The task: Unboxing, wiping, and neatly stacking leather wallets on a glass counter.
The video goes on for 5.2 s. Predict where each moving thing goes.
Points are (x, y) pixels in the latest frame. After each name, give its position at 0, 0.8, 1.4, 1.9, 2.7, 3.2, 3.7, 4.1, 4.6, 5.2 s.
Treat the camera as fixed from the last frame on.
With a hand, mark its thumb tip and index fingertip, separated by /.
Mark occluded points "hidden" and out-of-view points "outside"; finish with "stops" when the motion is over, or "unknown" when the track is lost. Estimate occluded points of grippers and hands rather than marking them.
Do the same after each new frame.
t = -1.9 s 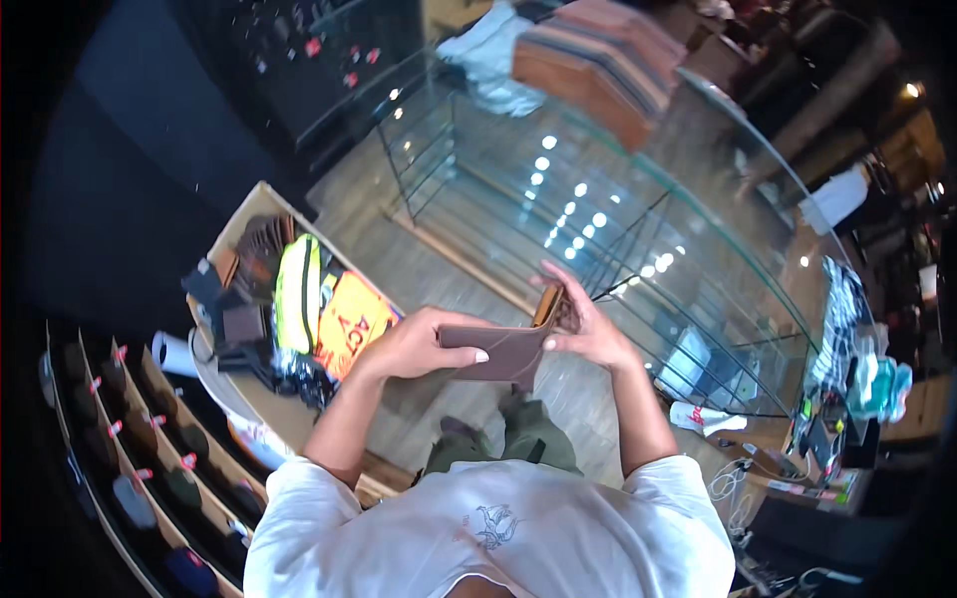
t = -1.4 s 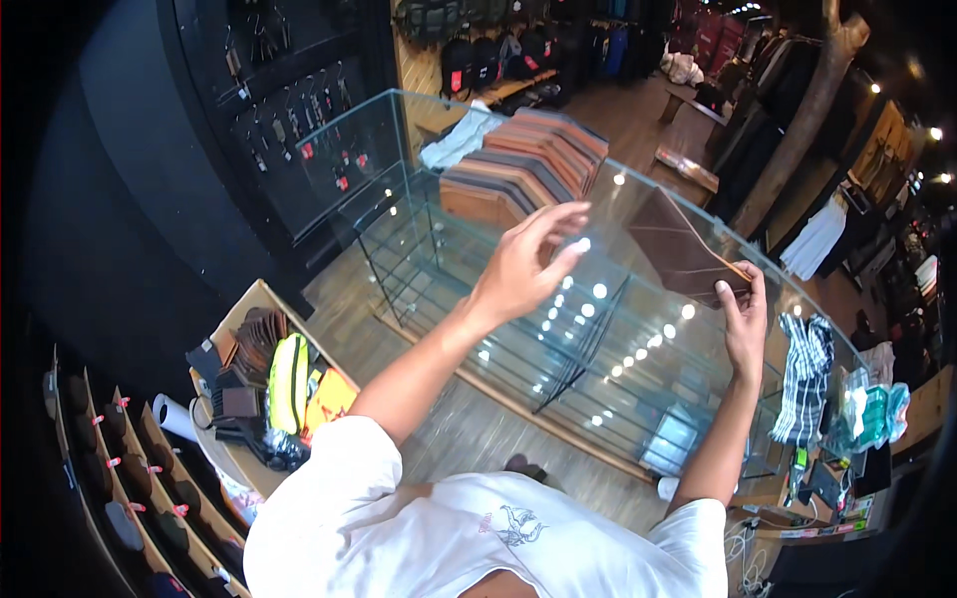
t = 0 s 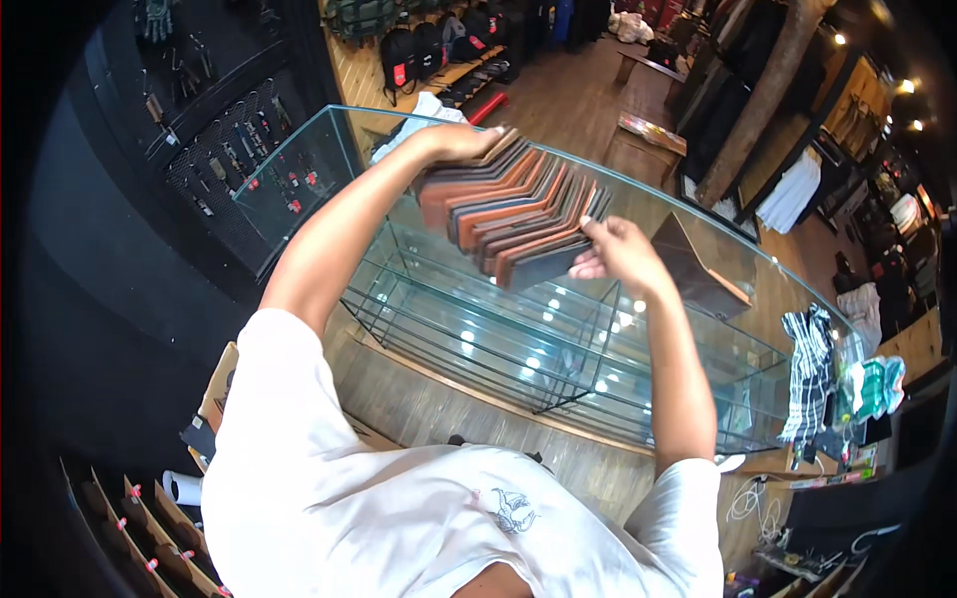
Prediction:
large stack of assorted leather wallets: (511, 202) (536, 205) (542, 187) stops
dark brown leather wallet: hidden hidden (520, 265) (589, 294) (696, 277) stops
small stack of brown leather wallets: hidden hidden hidden hidden (520, 232) (514, 240) (515, 243) (517, 241) (667, 308) (686, 288)
black leather wallet: (544, 266) (507, 274) (504, 290) (499, 282) (509, 275) (489, 285) (488, 287) (488, 285) (482, 239) (504, 252)
left hand: (506, 131)/(471, 156) (540, 134)/(541, 134) (463, 269)/(460, 243) (458, 258)/(462, 233) (475, 263)/(456, 211) (448, 267)/(447, 223) (451, 264)/(454, 224) (447, 263)/(448, 224) (435, 222)/(427, 186) (654, 271)/(653, 199)
right hand: (582, 216)/(583, 237) (566, 294)/(590, 271) (579, 284)/(588, 262) (659, 305)/(662, 295) (601, 265)/(599, 252) (572, 254)/(582, 228) (568, 273)/(571, 258) (567, 273)/(566, 245) (708, 334)/(712, 309) (712, 316)/(721, 291)

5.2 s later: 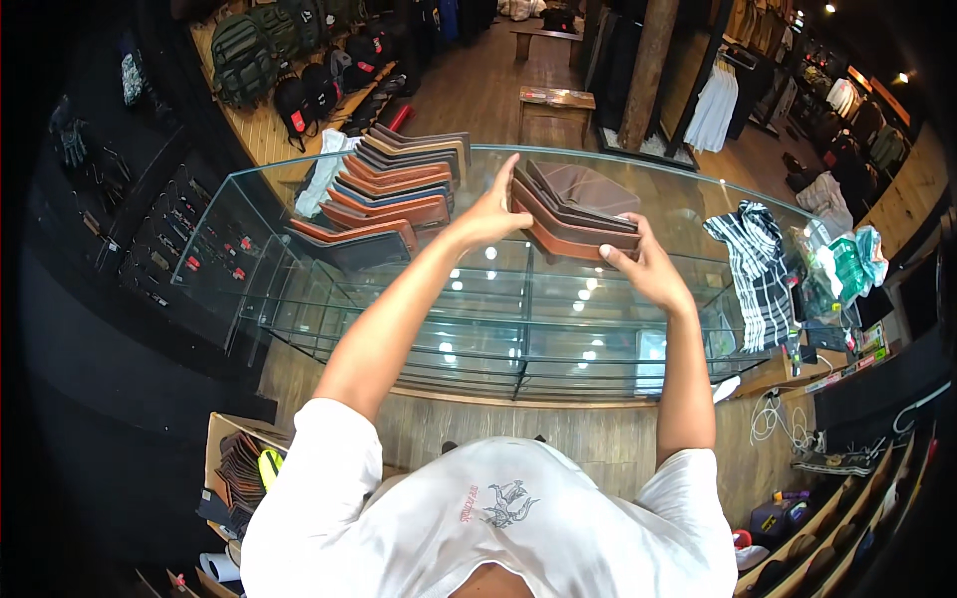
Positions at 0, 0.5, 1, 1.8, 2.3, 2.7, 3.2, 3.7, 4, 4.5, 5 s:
dark brown stitched wallet with tan lining: (591, 187) (583, 186) (585, 197) (589, 210) stops
dark brown leather wallet: (567, 205) (567, 205) (575, 208) (582, 225) hidden hidden hidden hidden hidden hidden hidden
small stack of brown leather wallets: (568, 229) (566, 232) (571, 229) (546, 237) stops
black leather wallet: (347, 253) (347, 253) (347, 253) (347, 253) (347, 253) (341, 260) (333, 262) (357, 154) (354, 151) (351, 193) (371, 209)
left hand: (531, 224)/(513, 156) (530, 233)/(507, 157) (536, 229)/(517, 159) (481, 259)/(495, 207) (364, 267)/(353, 203) (366, 272)/(330, 200) (354, 263)/(335, 207) (370, 257)/(375, 196) (381, 250)/(380, 193) (369, 269)/(368, 225) (379, 259)/(380, 205)
right hand: (608, 247)/(617, 219) (598, 202)/(607, 183) (605, 266)/(630, 192) (632, 201)/(635, 171) (416, 248)/(424, 208) (397, 252)/(414, 221) (389, 267)/(387, 245) (441, 156)/(449, 144) (430, 154)/(439, 141) (421, 189)/(424, 172) (418, 207)/(412, 197)

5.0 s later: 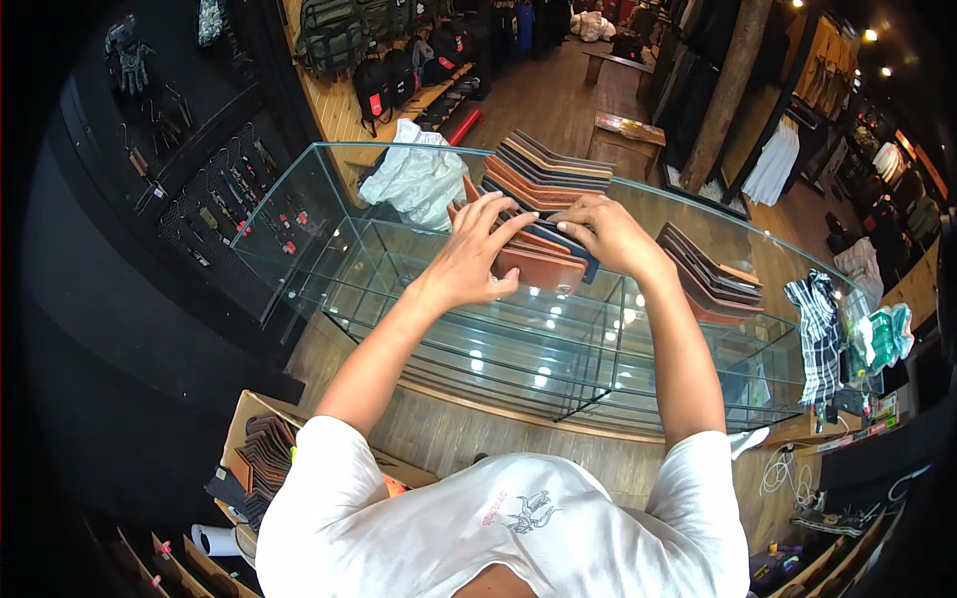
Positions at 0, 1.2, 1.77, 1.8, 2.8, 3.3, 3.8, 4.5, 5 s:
two-tone tan and dark brown wallet: hidden (529, 189) (522, 191) (522, 191) (558, 138) (604, 173) (544, 201) (519, 222) hidden
left hand: (513, 273)/(530, 219) (514, 270)/(532, 215) (516, 273)/(532, 219) (516, 273)/(531, 219) (514, 270)/(529, 214) (503, 274)/(508, 224) (477, 291)/(502, 263) (468, 301)/(507, 265) (496, 292)/(507, 228)
right hand: (565, 229)/(557, 216) (551, 211)/(554, 183) (548, 207)/(538, 183) (548, 207)/(539, 184) (582, 161)/(590, 147) (639, 175)/(635, 133) (577, 205)/(564, 158) (540, 236)/(522, 199) (553, 272)/(566, 232)

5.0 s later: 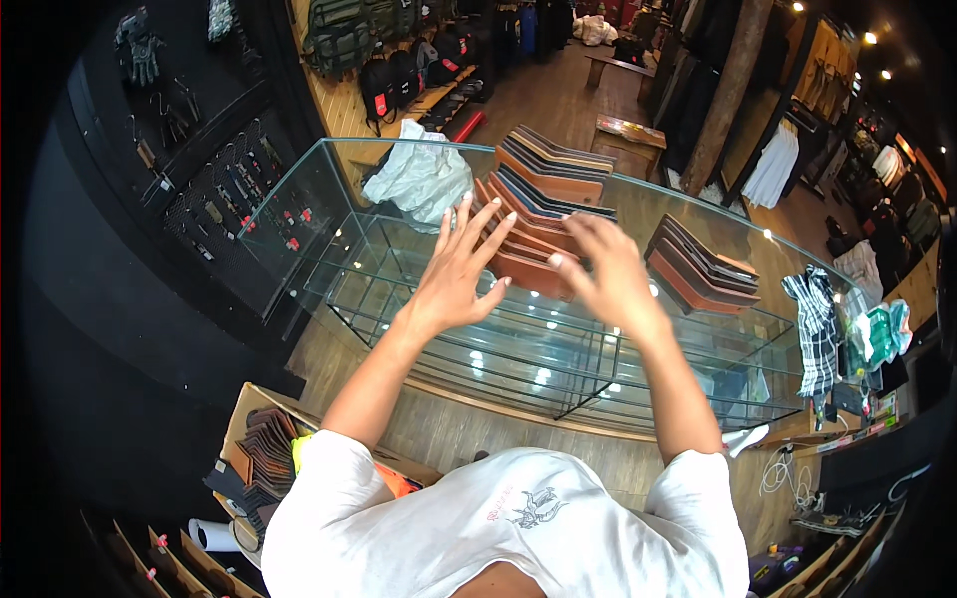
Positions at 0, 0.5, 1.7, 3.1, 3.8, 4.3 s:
large stack of assorted leather wallets: (544, 205) (539, 209) (534, 221) (538, 201) (544, 202) (538, 212)
tan leather wallet: (544, 181) (544, 181) (554, 139) (520, 252) (546, 248) (543, 263)
left hand: (503, 280)/(515, 216) (449, 176)/(461, 173) (442, 153)/(452, 135) (498, 256)/(464, 170) (540, 269)/(522, 189) (535, 280)/(519, 207)
right hand: (558, 259)/(572, 221) (554, 275)/(607, 243) (590, 159)/(594, 145) (564, 231)/(608, 195) (549, 139)/(561, 157) (538, 167)/(548, 170)

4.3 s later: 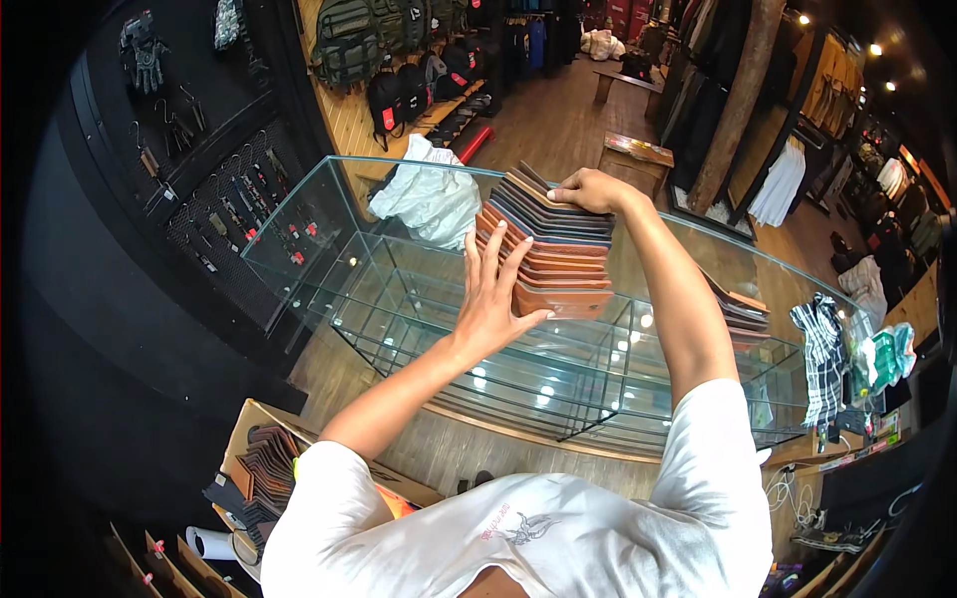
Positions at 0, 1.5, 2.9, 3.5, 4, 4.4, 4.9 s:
brown leather wallet: (544, 187) (690, 341) (686, 333) (686, 333) (686, 333) (686, 333) hidden
dark brown leather wallet: hidden hidden hidden (543, 199) (532, 194) (614, 150) (704, 354)
left hand: (544, 315)/(531, 242) (674, 361)/(667, 276) (672, 339)/(650, 245) (555, 240)/(545, 217) (554, 247)/(539, 213) (546, 220)/(545, 205) (652, 363)/(652, 303)
right hand: (549, 196)/(559, 199) (716, 351)/(736, 317) (744, 350)/(760, 281) (570, 207)/(568, 202) (560, 204)/(561, 201) (655, 157)/(656, 150) (731, 368)/(739, 354)

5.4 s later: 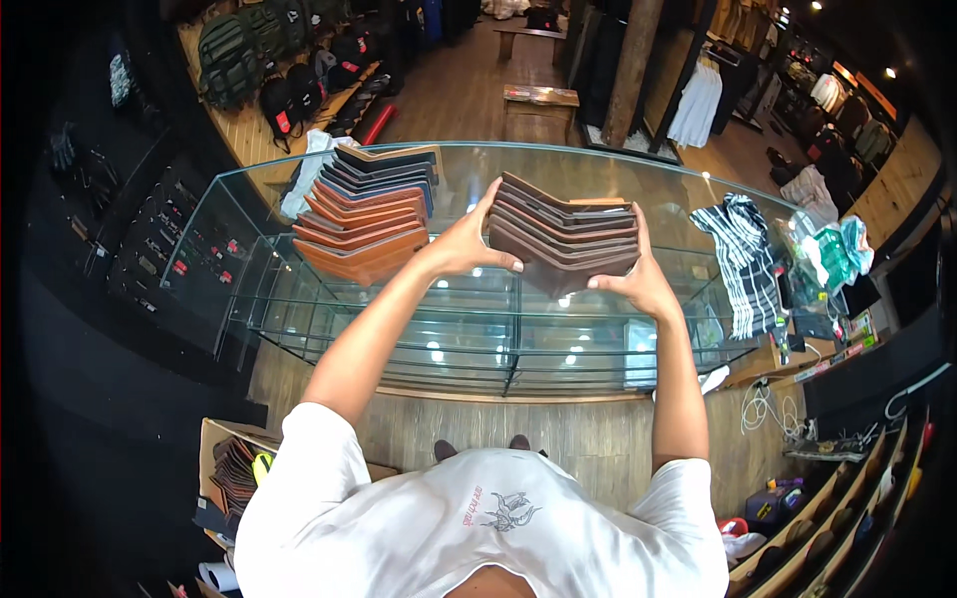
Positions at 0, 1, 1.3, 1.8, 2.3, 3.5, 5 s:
dark brown stitched wallet with tan lining: (568, 200) (533, 143) (533, 143) (533, 143) (533, 143) (532, 148) hidden
small stack of brown leather wallets: (562, 230) (536, 177) (536, 177) (536, 177) (536, 177) (536, 177) hidden
tan leather wallet: (362, 263) (362, 263) (362, 263) (368, 244) (385, 255) (385, 255) hidden
dark brown leather wallet: (556, 271) (535, 206) (535, 206) (535, 206) (535, 206) (535, 206) hidden
neon yellow pouch: (262, 466) (262, 466) (262, 466) (262, 466) hidden hidden (280, 508)
left hand: (522, 271)/(494, 176) (486, 213)/(459, 171) (330, 311)/(292, 283) (326, 254)/(300, 226) (470, 128)/(474, 116) (477, 148)/(485, 149) (312, 574)/(309, 567)
right hand: (586, 287)/(635, 204) (583, 199)/(618, 142) (461, 267)/(478, 207) (393, 251)/(433, 197) (582, 126)/(581, 125) (571, 149)/(569, 151) (295, 515)/(293, 505)

